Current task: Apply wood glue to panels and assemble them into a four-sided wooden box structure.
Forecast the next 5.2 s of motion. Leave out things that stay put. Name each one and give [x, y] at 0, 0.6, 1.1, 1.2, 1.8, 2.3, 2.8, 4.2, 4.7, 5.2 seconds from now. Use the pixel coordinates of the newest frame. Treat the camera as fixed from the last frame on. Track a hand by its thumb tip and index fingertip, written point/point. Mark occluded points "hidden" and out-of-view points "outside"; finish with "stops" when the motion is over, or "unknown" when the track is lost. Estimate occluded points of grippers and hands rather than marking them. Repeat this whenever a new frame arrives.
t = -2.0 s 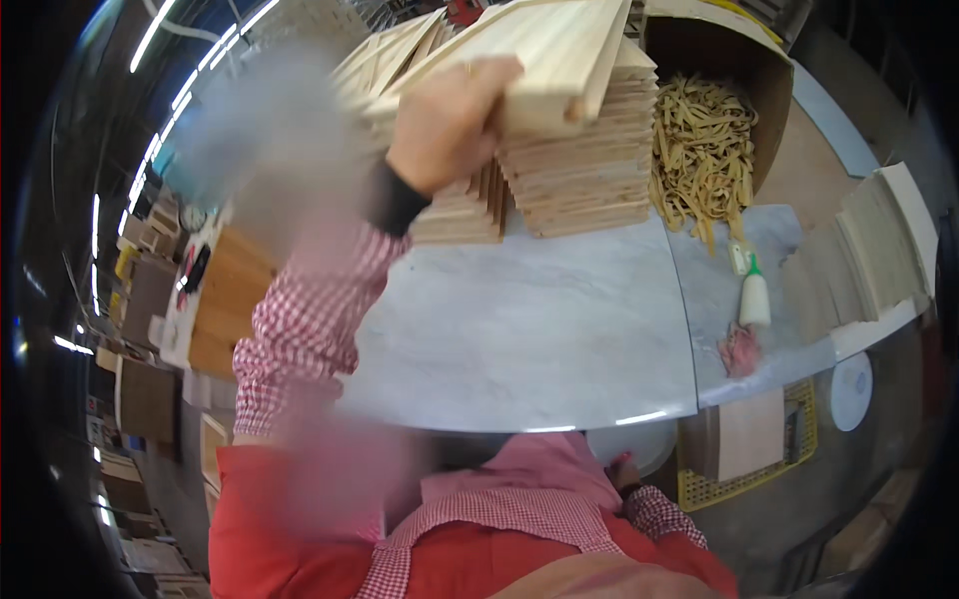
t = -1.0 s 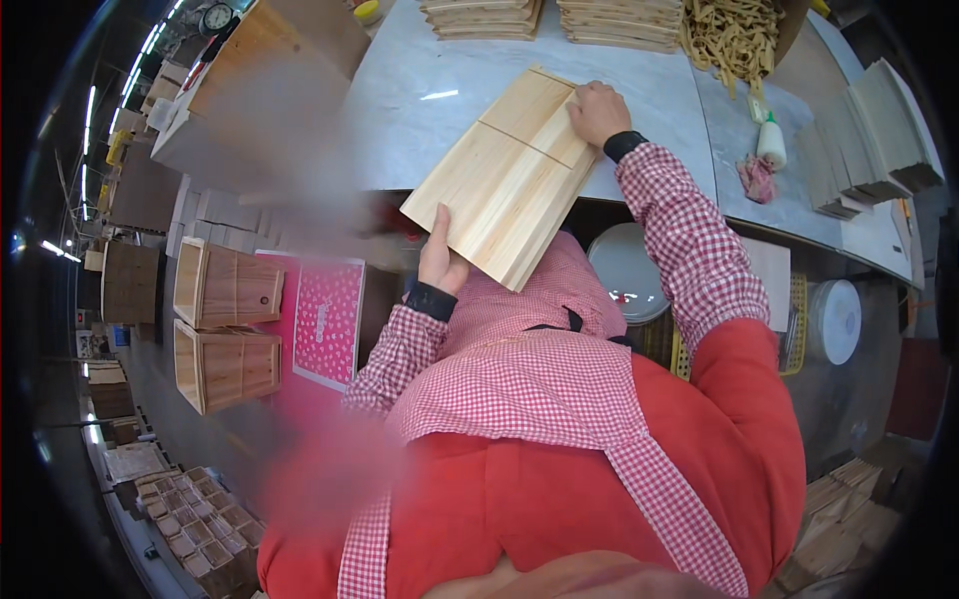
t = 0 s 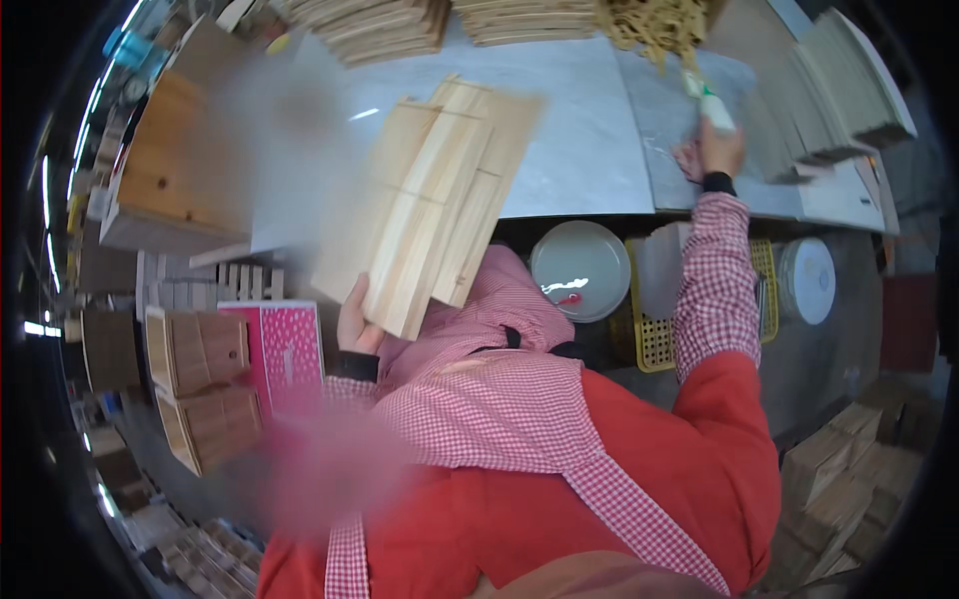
bunch of pale grooved wooden panels: [409, 207] [414, 209] [410, 214] [409, 214] [412, 213] [410, 211] [406, 215] [409, 205] [401, 194] [394, 184]
grooved wooden panel with dark knot: [487, 202] [441, 195] [418, 199] [413, 200] [398, 213] [387, 220] [383, 231] [398, 217] stops
white glue bottle with green nozzle: [715, 112] [547, 86] [510, 77] [525, 82] [513, 86] [461, 85] [502, 107] [574, 122] [554, 124] [493, 223]
right hand: [702, 116]/[726, 127] [550, 76]/[569, 79] [503, 76]/[529, 55] [519, 81]/[542, 58] [505, 83]/[541, 63] [454, 89]/[477, 60] [494, 108]/[523, 84] [585, 113]/[595, 120] [560, 113]/[577, 115] [501, 206]/[519, 191]

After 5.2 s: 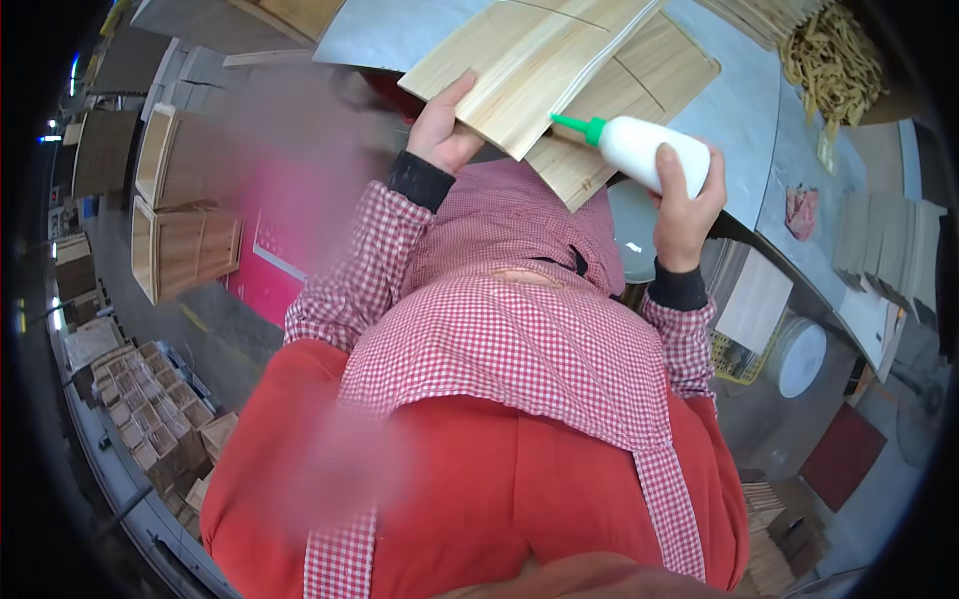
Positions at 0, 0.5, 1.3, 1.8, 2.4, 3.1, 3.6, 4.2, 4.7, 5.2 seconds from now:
bunch of pale grooved wooden panels: [532, 52] [520, 35] hidden hidden hidden hidden hidden hidden hidden hidden
grooved wooden panel with dark knot: [637, 93] [637, 93] [637, 93] [637, 93] [603, 75] [638, 69] [629, 67] [591, 64] [497, 10] outside
white glue bottle with green nozzle: [649, 153] [624, 153] [790, 226] [658, 67] [708, 128] [765, 116] [745, 131] [685, 174] [714, 148] [753, 131]
right hand: [672, 144]/[683, 140] [636, 153]/[658, 138] [816, 257]/[807, 231] [660, 63]/[688, 65] [704, 126]/[734, 117] [780, 114]/[779, 128] [763, 130]/[766, 137] [698, 174]/[713, 169] [743, 164]/[738, 148] [787, 152]/[771, 137]

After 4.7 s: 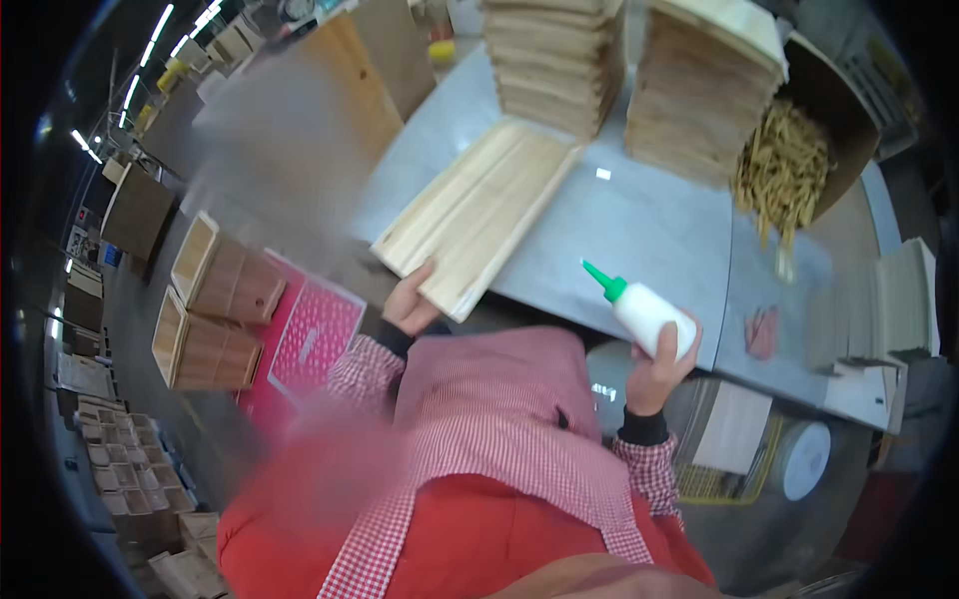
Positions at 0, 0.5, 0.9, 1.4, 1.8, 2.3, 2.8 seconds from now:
grooved wooden panel with dark knot: [477, 213] [409, 189] stops
white glue bottle with green nozzle: [649, 316] [689, 286] [690, 300] [697, 280] [707, 282] [708, 266] [670, 204]
bunch of knotty grooved wooden panels: hidden outside outside outside outside [513, 224] [567, 278]
left hand: [430, 263]/[446, 251] [404, 126]/[405, 110] outside outside outside [433, 267]/[440, 252] [492, 315]/[499, 317]
right hand: [672, 325]/[673, 308] [720, 297]/[709, 284] [716, 308]/[707, 299] [720, 287]/[706, 281] [737, 294]/[712, 284] [734, 285]/[722, 266] [687, 197]/[692, 200]

